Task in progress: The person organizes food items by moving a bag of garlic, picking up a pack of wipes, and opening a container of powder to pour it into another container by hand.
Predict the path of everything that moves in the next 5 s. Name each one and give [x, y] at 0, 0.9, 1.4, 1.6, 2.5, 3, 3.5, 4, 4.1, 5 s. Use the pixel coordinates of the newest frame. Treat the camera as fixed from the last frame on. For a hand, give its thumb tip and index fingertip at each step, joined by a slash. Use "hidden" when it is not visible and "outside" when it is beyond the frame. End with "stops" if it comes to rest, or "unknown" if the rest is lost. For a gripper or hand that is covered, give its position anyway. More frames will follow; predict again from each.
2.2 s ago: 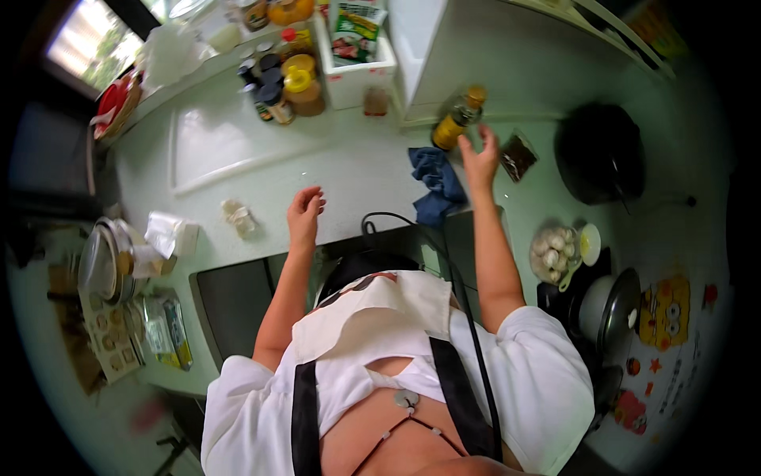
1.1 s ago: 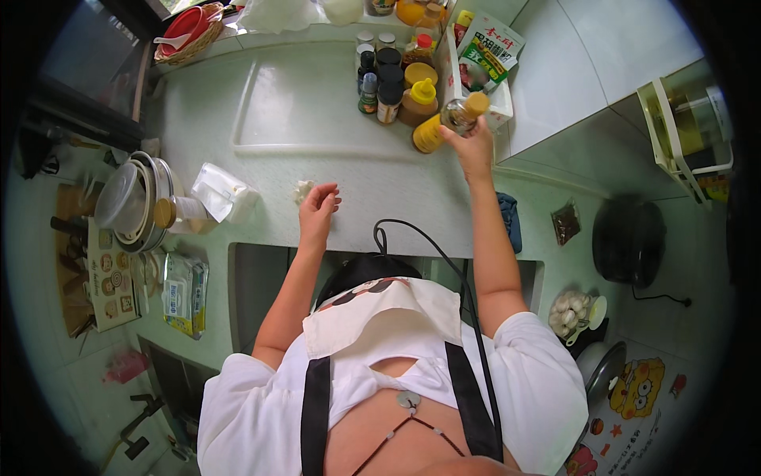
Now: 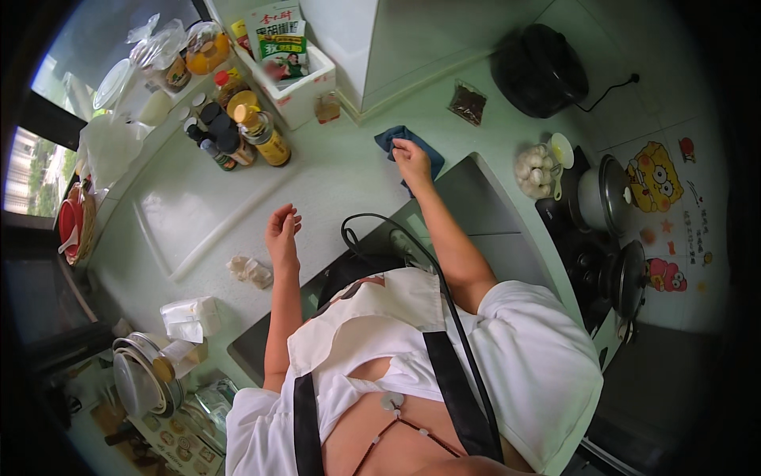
blue cloth: [411, 152] [411, 152] [411, 152] [411, 152] [411, 152] [411, 152] [407, 160] [320, 224] [327, 228] [427, 139]
clear bag of dark red spice: [467, 102] [463, 105] [363, 153] [331, 148] [293, 70] [292, 76] [292, 76] [292, 76] hidden hidden
left hand: [290, 215]/[290, 206] [367, 184]/[364, 176] [369, 184]/[352, 168] [345, 183]/[324, 163] [317, 164]/[311, 152] [317, 176]/[313, 165] [305, 223]/[302, 212] [279, 253]/[275, 242] [286, 255]/[282, 245] [340, 253]/[336, 246]
right hand: [394, 151]/[395, 142] [464, 116]/[471, 103] [393, 172]/[379, 147] [367, 155]/[357, 128] [313, 72]/[314, 56] [335, 104]/[330, 96] [412, 154]/[414, 135] [310, 232]/[297, 222] [321, 238]/[308, 232] [429, 154]/[425, 140]

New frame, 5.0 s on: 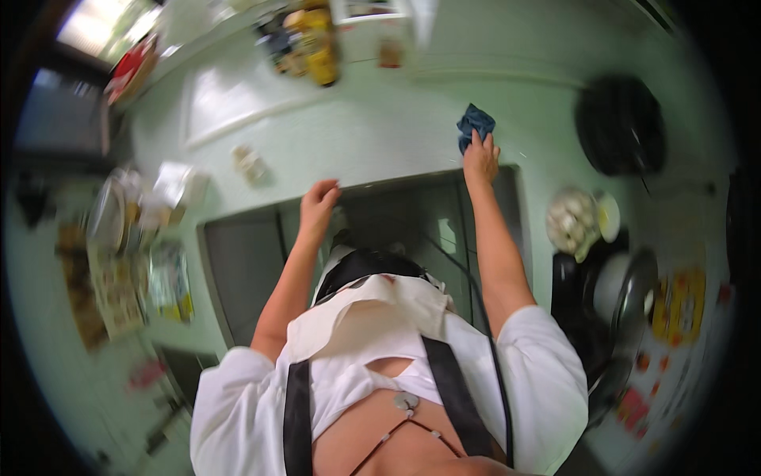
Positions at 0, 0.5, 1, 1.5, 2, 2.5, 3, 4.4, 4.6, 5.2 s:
blue cloth: [476, 129] [334, 152] [329, 121] stops
clear bowl of garlic: [572, 221] [572, 221] [572, 221] [572, 221] [571, 216] [564, 207] [469, 156] [214, 82] [216, 70] [238, 51]
left hand: [335, 191]/[336, 183] [291, 188]/[292, 179] [307, 168]/[312, 159] [436, 188]/[441, 182] [547, 219]/[542, 194] [547, 220]/[539, 184] [450, 190]/[426, 151] [212, 103]/[207, 106] [211, 90]/[209, 93] [231, 71]/[231, 67]
right hand: [472, 145]/[474, 131] [338, 136]/[339, 124] [403, 168]/[404, 161] [524, 245]/[526, 238] [574, 243]/[575, 235] [564, 237]/[571, 220] [497, 193]/[500, 162] [245, 86]/[251, 70] [242, 77]/[250, 61] [265, 59]/[272, 49]

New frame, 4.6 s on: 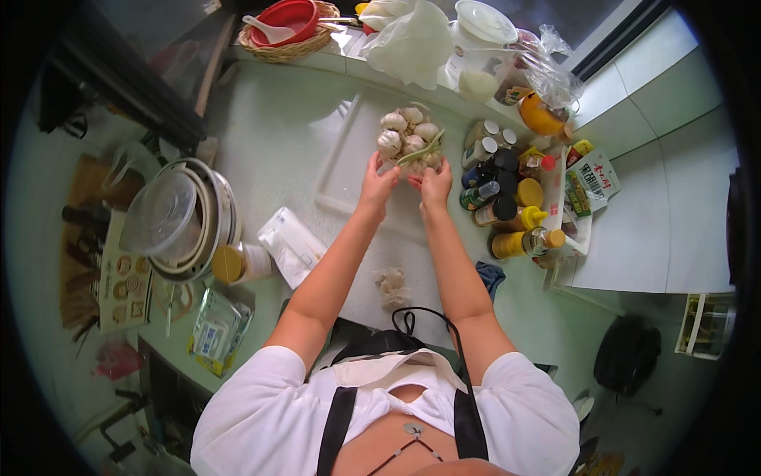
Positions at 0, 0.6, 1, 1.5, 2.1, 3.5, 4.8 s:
blue cloth: [489, 278] [489, 278] [489, 278] [489, 278] [469, 292] [385, 291] [385, 291]
clear bowl of garlic: [409, 139] [435, 130] stops
crumpled white tissue: [392, 288] [392, 288] [392, 288] [392, 288] [393, 278] [309, 302] [349, 266]
white tissue pack: [293, 246] [293, 246] [293, 246] [293, 246] [293, 246] [301, 236] [438, 260]
left hand: [398, 166]/[380, 152] [424, 155]/[414, 138] [414, 161]/[404, 147] [361, 264]/[362, 251] [396, 298]/[398, 271] [310, 298]/[304, 288] [348, 260]/[345, 249]
right hand: [427, 169]/[439, 153] [448, 158]/[457, 149] [447, 164]/[458, 163] [428, 250]/[425, 240] [459, 297]/[481, 273] [335, 240]/[338, 235] [468, 289]/[467, 287]

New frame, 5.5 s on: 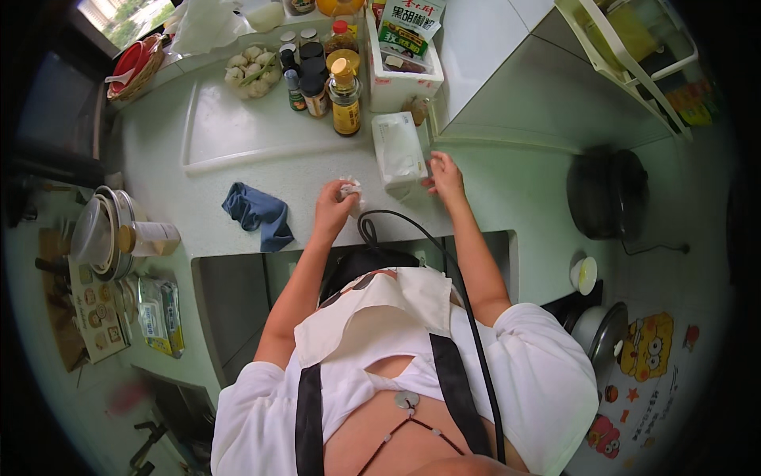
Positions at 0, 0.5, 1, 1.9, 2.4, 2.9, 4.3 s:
crumpled white tissue: [350, 194] [369, 194] [393, 195] [423, 204] [396, 196] [381, 198] [363, 205]
white tissue pack: [400, 151] [394, 148] [394, 148] [423, 154] stops
small brown seasoning packet: [419, 111] [419, 105] [428, 138] [456, 155] [468, 156] [455, 137] [476, 151]
left hand: [353, 195]/[350, 186] [373, 201]/[371, 191] [390, 193]/[374, 161] [424, 207]/[416, 181] [401, 196]/[394, 178] [383, 197]/[374, 182] [365, 198]/[356, 189]
right hand: [433, 161]/[431, 155] [417, 117]/[413, 106] [434, 158]/[432, 140] [454, 176]/[448, 162] [482, 166]/[474, 158] [469, 145]/[462, 135] [489, 146]/[485, 143]

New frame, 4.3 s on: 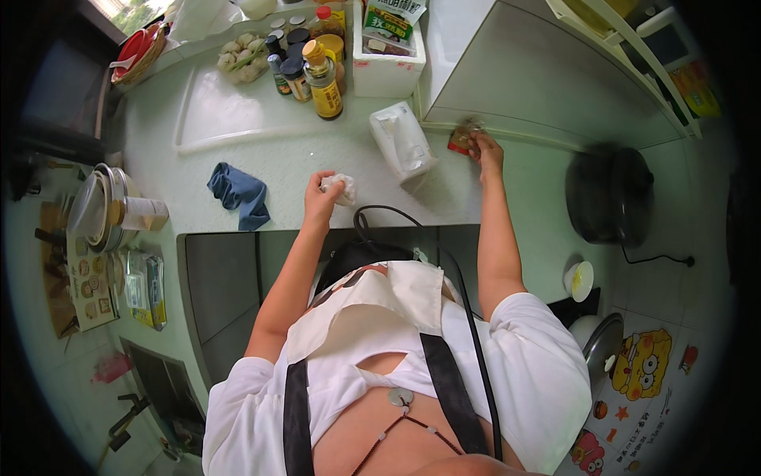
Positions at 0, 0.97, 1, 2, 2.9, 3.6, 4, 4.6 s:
crumpled white tissue: [340, 189] [285, 195] [284, 196] [251, 191] [228, 200] [219, 209] [222, 202] [220, 190]
small brown seasoning packet: [464, 139] [467, 138] [466, 138] [325, 111] [281, 103] [258, 81] [258, 83] [245, 84]
left hand: [342, 182]/[334, 173] [281, 189]/[277, 183] [282, 189]/[278, 183] [246, 186]/[245, 180] [223, 194]/[223, 187] [214, 204]/[213, 199] [216, 196]/[215, 192] [211, 186]/[212, 183]
right hand: [479, 135]/[475, 132] [489, 141]/[499, 142] [486, 139]/[496, 139] [352, 106]/[354, 107] [302, 100]/[302, 100] [273, 76]/[278, 71] [272, 82]/[283, 72] [245, 167]/[244, 156]

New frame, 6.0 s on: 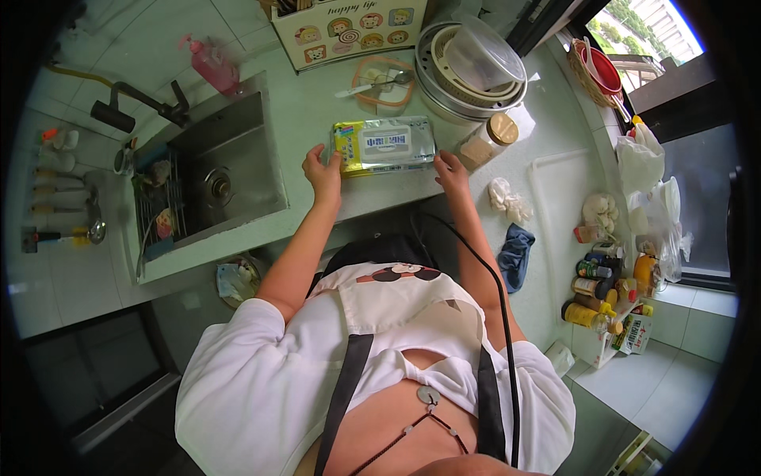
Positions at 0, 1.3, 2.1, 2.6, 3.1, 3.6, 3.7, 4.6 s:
white tissue pack: [559, 358] [559, 358] [559, 358] [553, 368] [533, 422] stops
yellow and silver wipes pack: [383, 144] [432, 194] [526, 331] [526, 331] [525, 329] [530, 333] [536, 338] [557, 353]
left hand: [338, 153]/[326, 147] [367, 181]/[374, 179] [518, 293]/[516, 288] [509, 295]/[506, 289] [510, 300]/[506, 293] [513, 299]/[508, 291] [518, 305]/[514, 296] [543, 342]/[545, 326]
right hand: [435, 158]/[440, 152] [474, 224]/[475, 211] [527, 370]/[536, 368] [529, 376]/[557, 372] [527, 395]/[540, 393] [525, 359]/[520, 355] [531, 363]/[528, 358] [541, 374]/[543, 365]

